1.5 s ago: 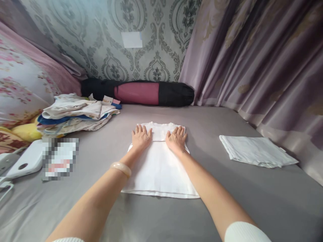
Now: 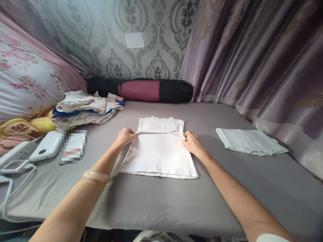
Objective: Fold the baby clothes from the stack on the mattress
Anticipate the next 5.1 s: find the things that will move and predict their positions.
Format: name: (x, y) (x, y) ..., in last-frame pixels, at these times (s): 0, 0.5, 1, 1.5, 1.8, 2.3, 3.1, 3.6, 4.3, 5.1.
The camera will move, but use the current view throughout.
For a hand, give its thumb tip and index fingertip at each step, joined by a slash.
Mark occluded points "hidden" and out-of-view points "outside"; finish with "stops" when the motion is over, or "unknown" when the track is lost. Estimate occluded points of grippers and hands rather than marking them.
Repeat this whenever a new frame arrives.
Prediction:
white baby shirt: (160, 145) (160, 145) (160, 147) (159, 145) (160, 145) (160, 138) (162, 131) (162, 130) stops
left hand: (137, 136)/(135, 137) (137, 149)/(132, 146) (129, 171)/(130, 166) (125, 162)/(129, 160) (127, 164)/(130, 164) (131, 142)/(130, 144) (140, 121)/(140, 121) (141, 118)/(142, 120) (152, 131)/(150, 129) (151, 134)/(152, 137)
right hand: (187, 140)/(185, 136) (188, 152)/(187, 148) (196, 179)/(189, 173) (197, 169)/(191, 168) (197, 167)/(190, 167) (193, 147)/(191, 146) (184, 125)/(184, 125) (184, 122)/(184, 123) (176, 133)/(175, 131) (178, 139)/(172, 141)

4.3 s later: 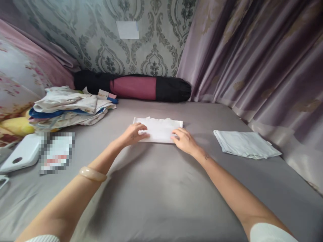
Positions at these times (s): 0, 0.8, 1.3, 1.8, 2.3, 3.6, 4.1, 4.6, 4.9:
white baby shirt: (158, 130) (157, 130) (157, 141) stops
left hand: (148, 134)/(146, 131) (146, 137)/(147, 140) (146, 151)/(145, 154) (147, 147)/(146, 151) (154, 139)/(156, 132) (144, 140)/(142, 131) (142, 139)/(138, 130) (150, 138)/(145, 130) (150, 138)/(146, 131)
right hand: (173, 136)/(172, 134) (175, 143)/(169, 144) (177, 154)/(172, 157) (169, 149)/(168, 153) (157, 140)/(156, 131) (170, 141)/(173, 132) (174, 141)/(179, 133) (169, 138)/(173, 131) (169, 139)/(173, 131)

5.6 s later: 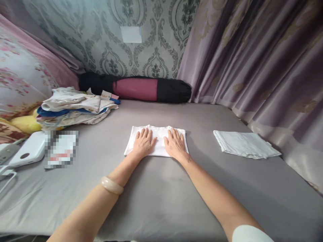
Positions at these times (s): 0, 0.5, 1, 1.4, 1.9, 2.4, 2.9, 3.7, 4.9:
left hand: (156, 138)/(151, 131) (156, 138)/(154, 131) (159, 142)/(158, 134) (150, 138)/(151, 134) (139, 132)/(141, 131) (124, 128)/(124, 128) (123, 127)/(123, 127) (121, 127)/(121, 127) (129, 128)/(129, 125)
right hand: (165, 138)/(169, 130) (164, 138)/(166, 131) (163, 140)/(162, 132) (155, 137)/(156, 130) (152, 138)/(154, 130) unknown

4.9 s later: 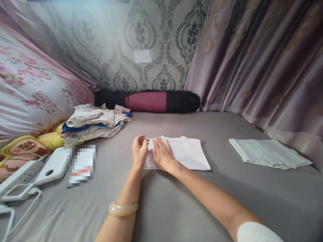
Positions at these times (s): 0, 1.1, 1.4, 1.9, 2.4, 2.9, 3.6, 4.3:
left hand: (146, 140)/(146, 137) (164, 152)/(164, 146) (164, 152)/(164, 146) (164, 152)/(165, 147) (163, 152)/(164, 147) (163, 152)/(164, 147) (161, 151)/(156, 144) (155, 141)/(156, 141)
right hand: (152, 150)/(153, 140) (168, 149)/(169, 141) (168, 149)/(169, 141) (177, 150)/(177, 142) (183, 149)/(184, 140) (184, 149)/(188, 141) (188, 147)/(195, 141) (195, 142)/(193, 141)

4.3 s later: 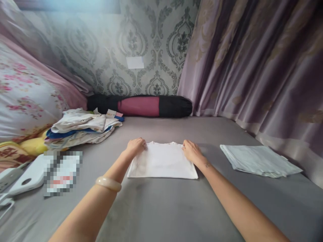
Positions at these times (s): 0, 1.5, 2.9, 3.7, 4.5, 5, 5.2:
left hand: (144, 146)/(145, 146) (137, 146)/(136, 146) (136, 163)/(140, 163) (163, 152)/(163, 145) (158, 148)/(155, 144) (153, 145)/(149, 142) (150, 145)/(147, 142)
right hand: (184, 147)/(183, 146) (195, 147)/(193, 146) (195, 166)/(189, 165) (165, 153)/(164, 145) (171, 149)/(173, 143) (175, 148)/(179, 142) (178, 147)/(183, 142)

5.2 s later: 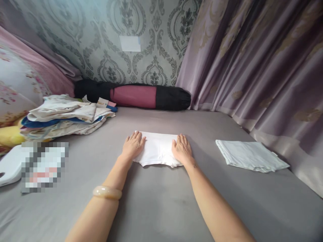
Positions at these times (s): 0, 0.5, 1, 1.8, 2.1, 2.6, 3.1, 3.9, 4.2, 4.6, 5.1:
left hand: (145, 138)/(142, 134) (153, 142)/(149, 136) (160, 147)/(160, 141) (150, 146)/(147, 141) (135, 145)/(132, 143) (138, 145)/(137, 140) (146, 149)/(145, 141) (133, 143)/(136, 140) (124, 139)/(128, 138) stops
right hand: (174, 141)/(179, 136) (170, 142)/(174, 136) (166, 145)/(167, 137) (171, 142)/(175, 136) (163, 144)/(166, 137) (158, 143)/(161, 136) (152, 143)/(155, 136) (142, 142)/(144, 135) (135, 140)/(138, 132) (134, 140)/(137, 132) (129, 144)/(132, 135)

